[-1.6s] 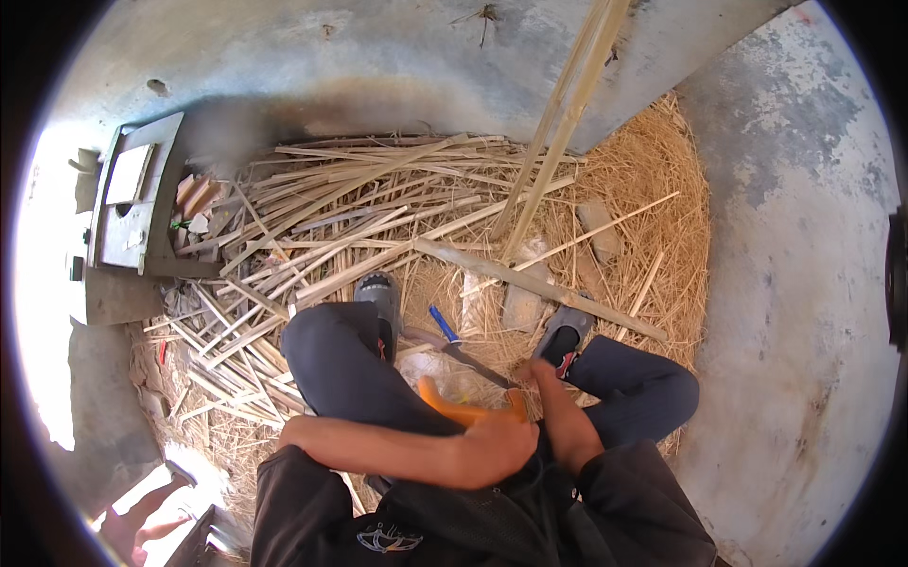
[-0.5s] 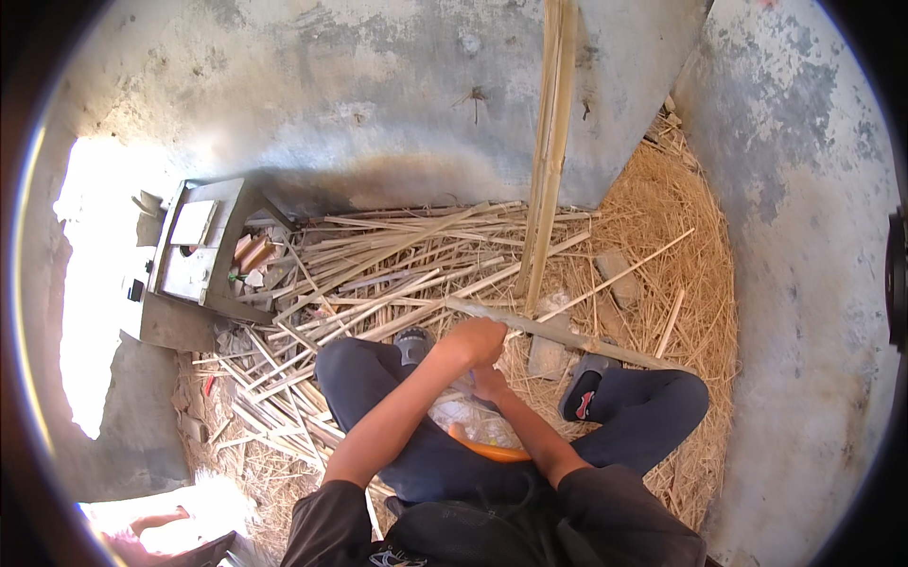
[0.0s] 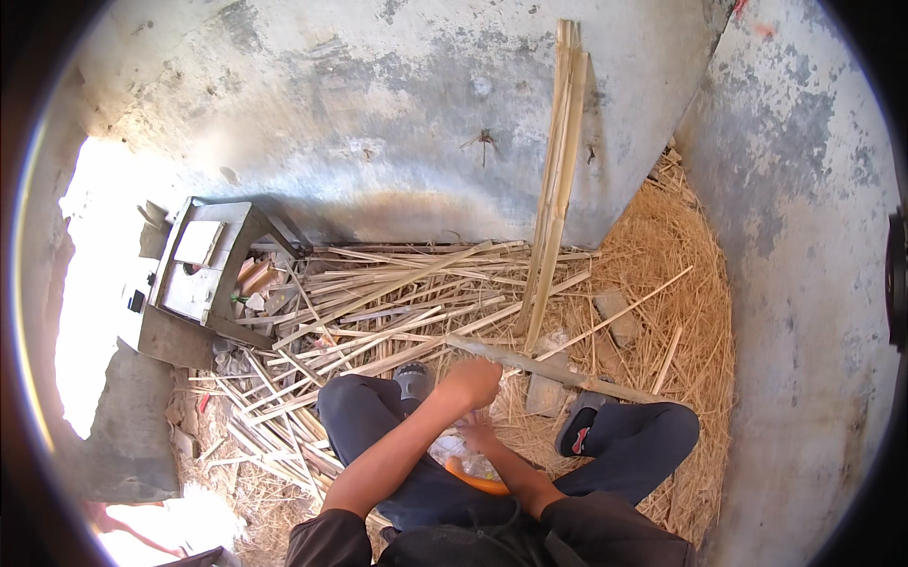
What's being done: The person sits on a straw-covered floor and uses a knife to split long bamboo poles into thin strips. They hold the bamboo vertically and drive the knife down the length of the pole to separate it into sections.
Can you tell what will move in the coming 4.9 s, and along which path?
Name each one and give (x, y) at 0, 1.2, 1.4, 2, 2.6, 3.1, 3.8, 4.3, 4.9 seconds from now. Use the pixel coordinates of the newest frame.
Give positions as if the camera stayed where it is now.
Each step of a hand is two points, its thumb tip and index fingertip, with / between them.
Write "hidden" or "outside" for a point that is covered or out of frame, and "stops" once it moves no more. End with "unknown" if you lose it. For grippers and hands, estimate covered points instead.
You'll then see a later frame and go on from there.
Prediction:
long machete knife: hidden (543, 438) (551, 398) (684, 403) (669, 396) (668, 392) (764, 437) (699, 451) (700, 451)
wide split bamboo slat: (556, 373) (556, 373) (556, 373) (556, 373) (565, 377) (563, 385) (594, 364) (574, 356) (649, 383)
left hand: (494, 386)/(488, 376) (498, 348)/(495, 334) (516, 342)/(514, 334) (496, 372)/(504, 353) (490, 370)/(496, 347) (490, 369)/(494, 363) (539, 223)/(565, 237) (558, 211)/(557, 222) (674, 261)/(672, 274)
right hand: (465, 441)/(449, 424) (536, 382)/(540, 377) (570, 341)/(570, 344) (722, 388)/(725, 390) (704, 376)/(706, 376) (705, 363)/(704, 366) (801, 400)/(811, 393) (715, 384)/(716, 381) (717, 386)/(717, 386)

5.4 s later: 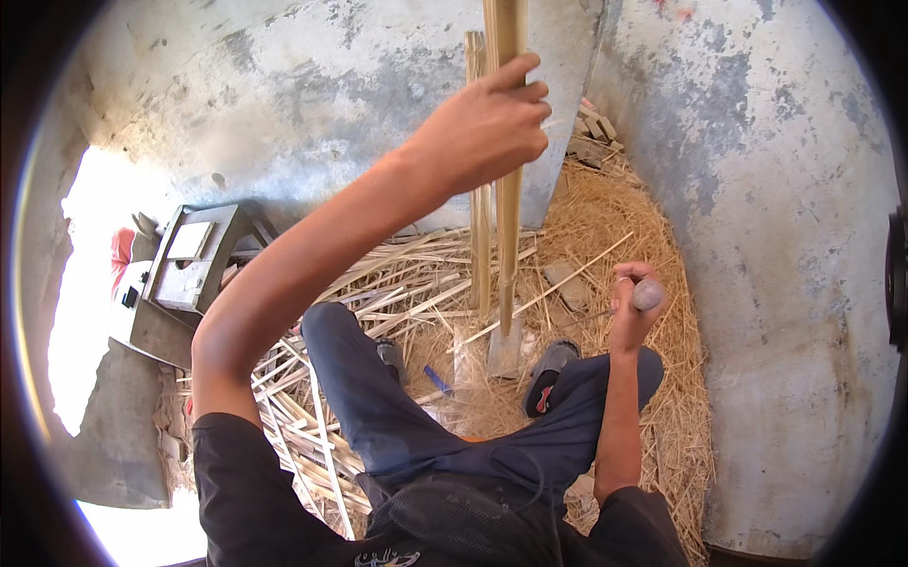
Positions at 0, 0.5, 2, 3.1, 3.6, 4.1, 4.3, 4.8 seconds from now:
long machete knife: (624, 302) (565, 311) (545, 344) (553, 272) (573, 251) (559, 260) (529, 285) (533, 278)
wide split bamboo slat: (508, 198) (531, 189) (553, 187) (535, 191) (524, 187) (525, 186) (519, 188) (519, 191)
left hand: (503, 140)/(504, 147) (516, 113)/(550, 110) (602, 94)/(574, 118) (585, 46)/(561, 81) (561, 37)/(543, 84) (560, 37)/(542, 84) (551, 41)/(534, 87) (552, 42)/(536, 91)
right hand: (623, 274)/(621, 272) (554, 307)/(555, 301) (569, 381)/(560, 381) (531, 322)/(531, 331) (526, 311)/(529, 319) (515, 320)/(520, 327) stops

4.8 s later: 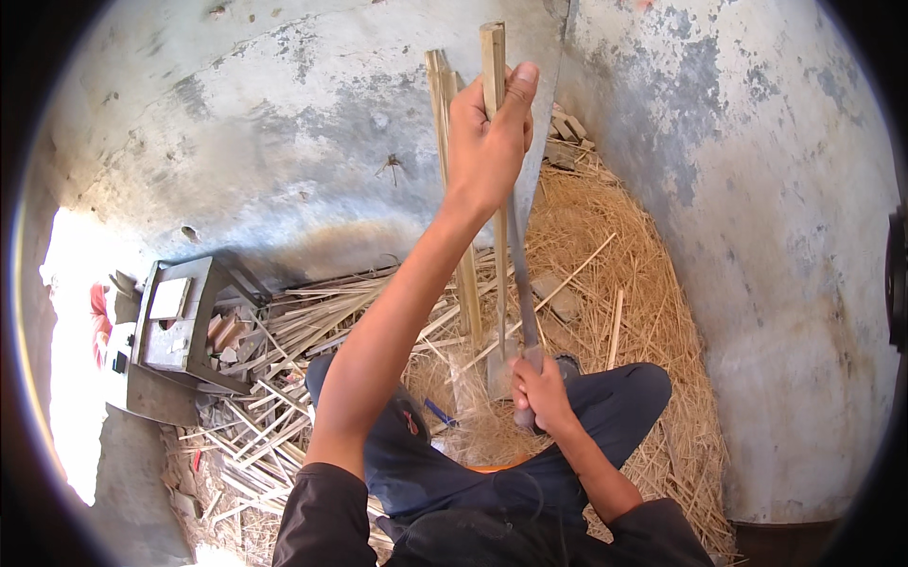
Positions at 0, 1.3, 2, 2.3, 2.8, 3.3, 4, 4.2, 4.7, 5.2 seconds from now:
long machete knife: (526, 312) (570, 305) (514, 344) (537, 355) (623, 283) (523, 336) (518, 357) (508, 334) (566, 278) (509, 335)
wide split bamboo slat: (499, 220) (523, 230) (525, 212) (524, 228) (515, 239) (507, 241) (519, 234) (498, 232) (497, 238) (479, 224)
left hand: (532, 68)/(517, 128) (576, 68)/(557, 122) (551, 14)/(563, 88) outside/(539, 78) outside/(518, 87) (484, 5)/(515, 85) (526, 9)/(542, 88) (479, 14)/(490, 88) (475, 12)/(484, 94) (440, 18)/(454, 87)
right hand: (513, 362)/(520, 368) (552, 369)/(555, 378) (511, 393)/(515, 398) (527, 396)/(535, 404) (577, 371)/(582, 372) (517, 399)/(529, 403) (506, 403)/(516, 405) (501, 401)/(511, 405) (525, 371)/(539, 370) (505, 395)/(512, 398)

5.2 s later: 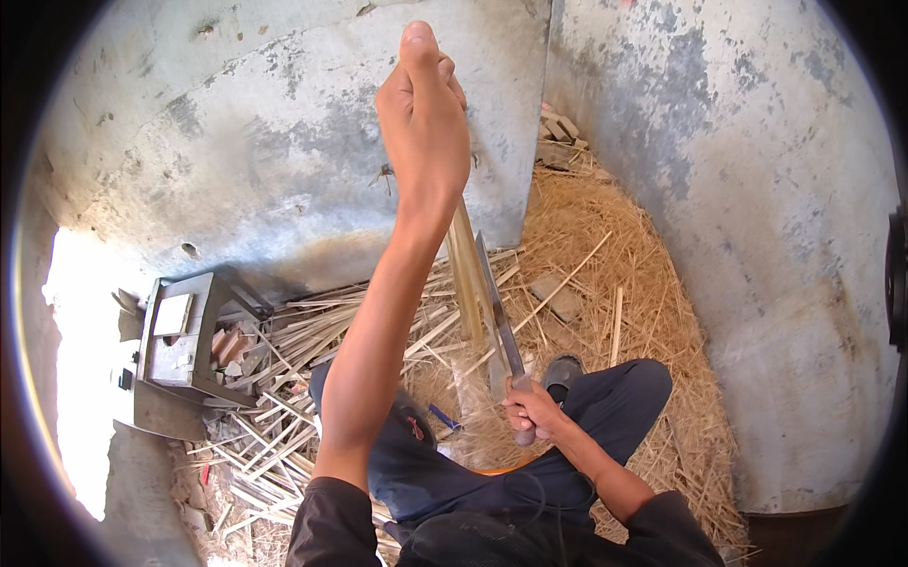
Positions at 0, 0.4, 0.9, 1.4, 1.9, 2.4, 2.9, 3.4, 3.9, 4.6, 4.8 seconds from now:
long machete knife: (506, 337) (503, 313) (500, 324) (501, 344) (505, 322) (501, 328) (501, 314) (512, 367) (520, 316) (510, 329) (506, 318)
wide split bamboo slat: (463, 230) (471, 238) (451, 236) (458, 246) (470, 240) (461, 244) (468, 250) (446, 230) (453, 238) (478, 232) (469, 234)
left hand: (412, 31)/(432, 97) (429, 26)/(450, 100) (393, 37)/(415, 98) (404, 43)/(425, 106) (426, 31)/(442, 104) (412, 36)/(434, 108) (424, 34)/(448, 107) (378, 50)/(415, 114) (350, 43)/(424, 128) (409, 33)/(460, 110) (403, 39)/(456, 116)
right hand: (506, 397)/(513, 399) (495, 383)/(498, 375) (499, 383)/(505, 382) (497, 400)/(504, 397) (496, 374)/(506, 373) (500, 394)/(507, 392) (490, 375)/(502, 380) (508, 414)/(515, 415) (512, 380)/(514, 387) (502, 388)/(508, 392) (499, 380)/(507, 383)

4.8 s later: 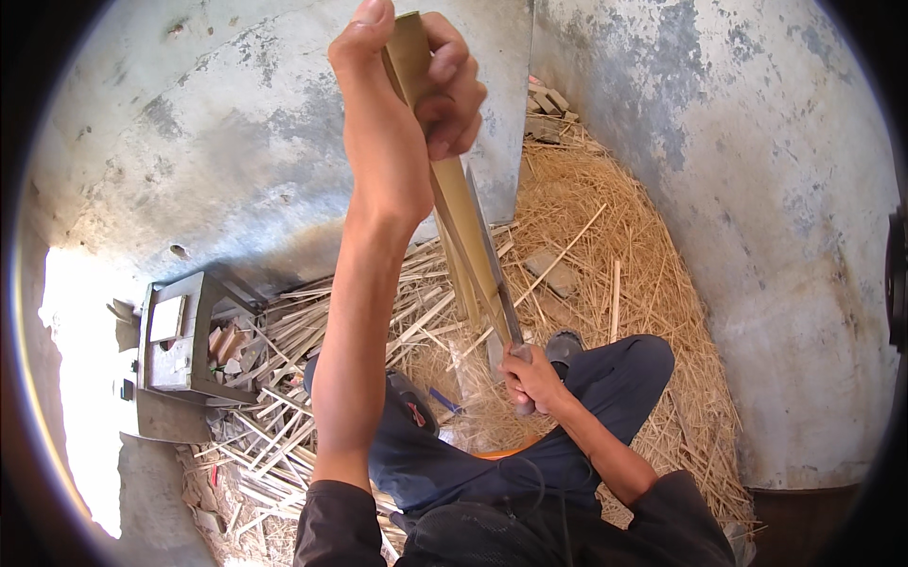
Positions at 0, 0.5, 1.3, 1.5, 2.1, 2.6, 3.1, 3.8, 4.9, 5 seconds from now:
long machete knife: (505, 298) (521, 309) (510, 324) (513, 334) (534, 324) (553, 332) (546, 314) (522, 312) (511, 318) (500, 303)
wide split bamboo slat: (457, 213) (464, 209) (489, 225) (482, 221) (474, 223) (481, 199) (491, 199) (505, 210) (484, 203) (476, 205)
left hand: (369, 1)/(437, 82) (366, 1)/(440, 86) outside/(455, 60) outside/(457, 65) outside/(439, 69) outside/(538, 19) outside/(482, 17) outside/(475, 27) outside/(447, 38) outside/(435, 33)
right hand: (501, 362)/(508, 365) (516, 366)/(523, 366) (500, 376)/(510, 380) (502, 379)/(513, 383) (519, 370)/(529, 373) (534, 365)/(538, 370) (528, 366)/(535, 370) (512, 377)/(519, 379) (509, 382)/(517, 383) (504, 375)/(513, 377)

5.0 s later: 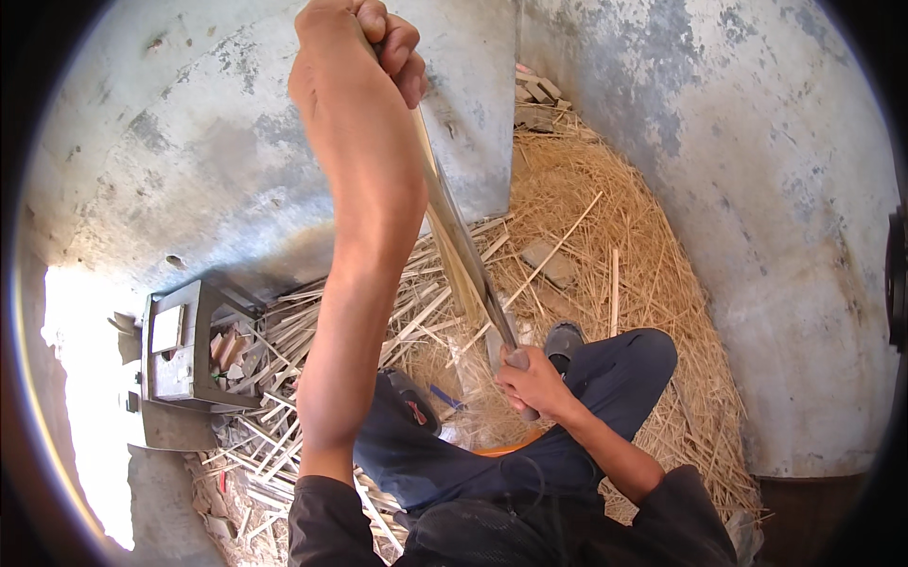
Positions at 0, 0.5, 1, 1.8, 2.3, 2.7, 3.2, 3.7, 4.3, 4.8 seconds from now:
long machete knife: (491, 301) (498, 317) (492, 313) (500, 303) (481, 290) (515, 357) (522, 355) (500, 316) (518, 360) (501, 316)
wide split bamboo slat: (440, 213) (420, 222) (432, 226) (400, 221) (398, 235) (381, 228) (387, 235) (402, 238) (387, 233) (397, 238)
left hand: outside/(384, 32) (319, 6)/(355, 46) (323, 2)/(365, 45) (306, 13)/(347, 67) (294, 35)/(329, 78) (277, 46)/(308, 91) (268, 50)/(300, 102) (270, 39)/(314, 73) (261, 55)/(299, 85) (264, 49)/(309, 89)
right hand: (498, 374)/(507, 376) (505, 382)/(511, 380) (495, 367)/(498, 368) (500, 380)/(509, 378) (485, 372)/(495, 373) (508, 401)/(515, 400) (509, 390)/(518, 389) (488, 385)/(497, 384) (509, 393)/(515, 393) (493, 384)/(504, 383)

